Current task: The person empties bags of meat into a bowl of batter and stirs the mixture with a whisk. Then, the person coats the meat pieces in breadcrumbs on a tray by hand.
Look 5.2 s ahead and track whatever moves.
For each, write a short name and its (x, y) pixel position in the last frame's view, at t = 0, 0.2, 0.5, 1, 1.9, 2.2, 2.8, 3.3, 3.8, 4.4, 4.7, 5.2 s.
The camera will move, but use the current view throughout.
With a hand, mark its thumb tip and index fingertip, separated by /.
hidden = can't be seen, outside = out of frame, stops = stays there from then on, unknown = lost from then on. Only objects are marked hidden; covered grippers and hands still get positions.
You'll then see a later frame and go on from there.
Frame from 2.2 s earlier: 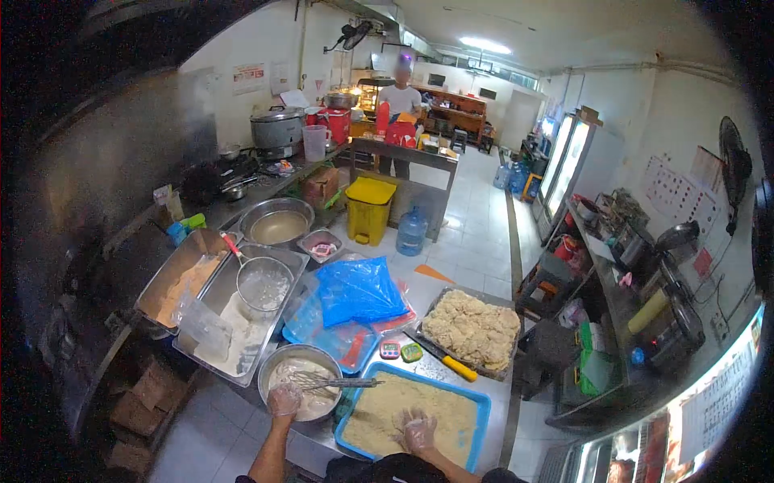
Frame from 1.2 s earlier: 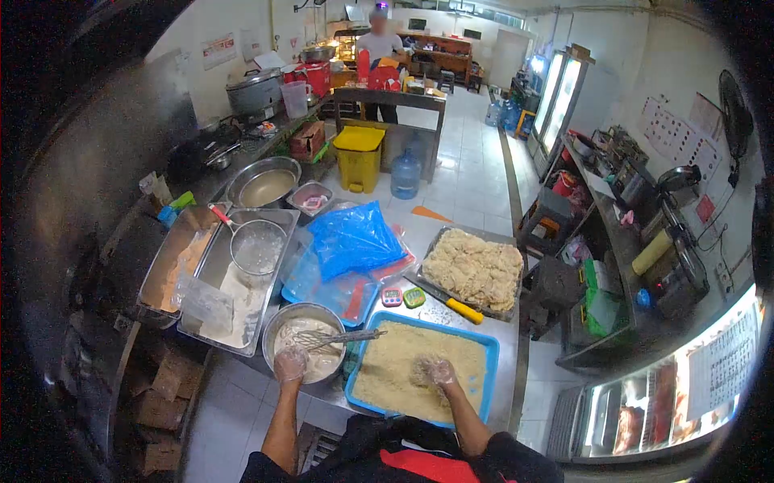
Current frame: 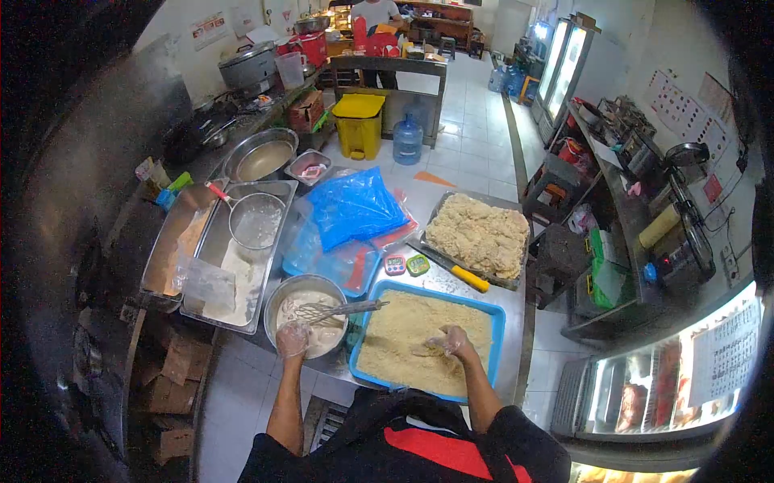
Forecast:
metal whisk: (339, 310) (339, 310) (339, 310) (339, 310) (339, 310) (339, 310) (339, 310) (339, 310) (335, 321) (345, 331) (345, 327) (350, 323)
coated meat piece: (433, 347) (434, 341) (442, 329) (419, 348) (428, 349) (451, 317) (502, 248) hidden hidden hidden hidden hidden
left hand: (305, 328)/(296, 330) (303, 325)/(295, 325) (302, 328)/(295, 324) (302, 330)/(296, 329) (302, 326)/(297, 325) (298, 329)/(293, 333) (304, 327)/(298, 332) (301, 327)/(297, 317) (297, 308)/(292, 307) (298, 317)/(298, 317) (292, 317)/(291, 316) (283, 302)/(277, 303)
right hand: (433, 343)/(442, 334) (439, 335)/(449, 331) (445, 325)/(450, 319) (439, 352)/(445, 342) (420, 350)/(429, 342) (451, 303)/(453, 299) (493, 240)/(499, 237) (460, 246)/(466, 235) (342, 326)/(346, 317) (358, 339)/(363, 328) (354, 333)/(357, 325) (370, 322)/(376, 314)

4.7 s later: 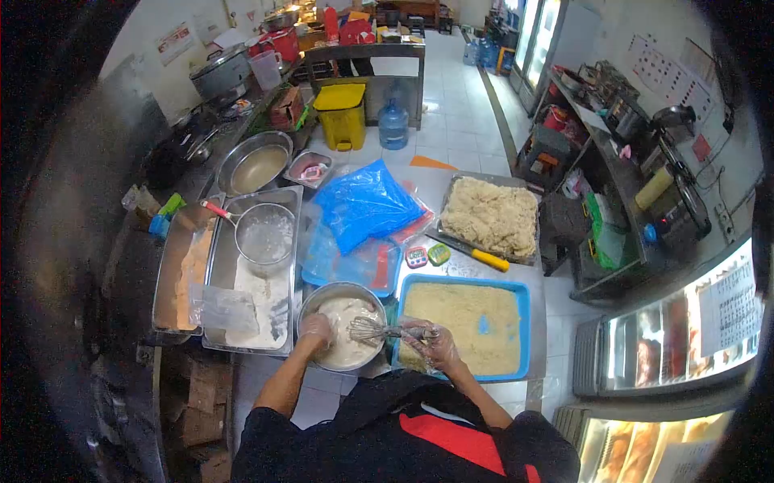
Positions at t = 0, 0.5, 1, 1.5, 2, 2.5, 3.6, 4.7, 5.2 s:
metal whisk: (391, 332) (392, 326) (384, 323) (382, 322) (385, 318) (395, 315) (388, 313) (381, 329) (373, 321)
coated meat piece: hidden (325, 327) (345, 335) (345, 336) (348, 331) (340, 327) (335, 327) (322, 335) (324, 330)
left hand: (324, 328)/(321, 327) (320, 318)/(313, 320) (348, 347)/(344, 335) (337, 324)/(337, 319) (346, 327)/(339, 321) (334, 324)/(324, 319) (330, 326)/(325, 318) (324, 331)/(317, 325) (318, 324)/(313, 321)
right hand: (407, 338)/(407, 329) (420, 323)/(422, 314) (422, 315)/(421, 313) (416, 304)/(414, 301) (413, 303)/(411, 301) (431, 302)/(430, 299) (424, 313)/(427, 306) (411, 316)/(409, 311) (394, 306)/(397, 306)

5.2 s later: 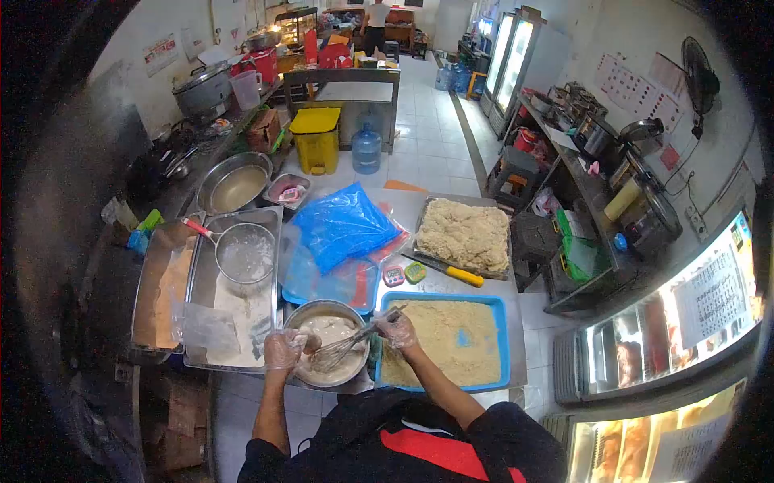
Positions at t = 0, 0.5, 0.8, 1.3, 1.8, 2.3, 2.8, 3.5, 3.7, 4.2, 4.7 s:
coated meat piece: (310, 344) (312, 352) (321, 349) (348, 344) (443, 342) (443, 342) (443, 342) (443, 342) (443, 342) (435, 345) (433, 350)
left hand: (304, 339)/(299, 336) (300, 349)/(293, 346) (305, 351)/(300, 344) (347, 340)/(339, 333) (404, 354)/(401, 349) (325, 356)/(315, 355) (328, 358)/(317, 355) (322, 357)/(317, 357) (322, 359)/(312, 360) (326, 356)/(315, 357) (329, 353)/(321, 356)
right hand: (376, 321)/(378, 321) (506, 326)/(517, 322) (508, 345)/(512, 343) (502, 340)/(506, 337) (461, 361)/(475, 334) (447, 359)/(462, 333) (447, 326)/(457, 319) (449, 358)/(455, 329) (447, 358)/(452, 336) (413, 346)/(425, 319) (447, 330)/(449, 322)

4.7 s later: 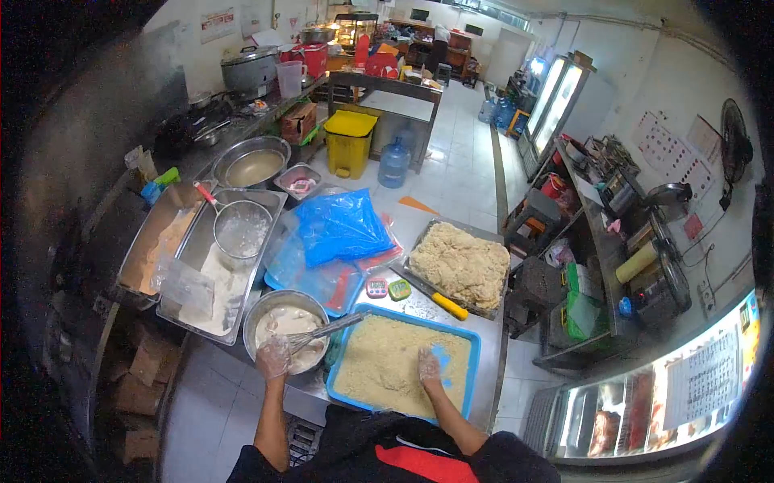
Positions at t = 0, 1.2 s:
right hand: (416, 356)/(422, 349) (381, 357)/(385, 338)

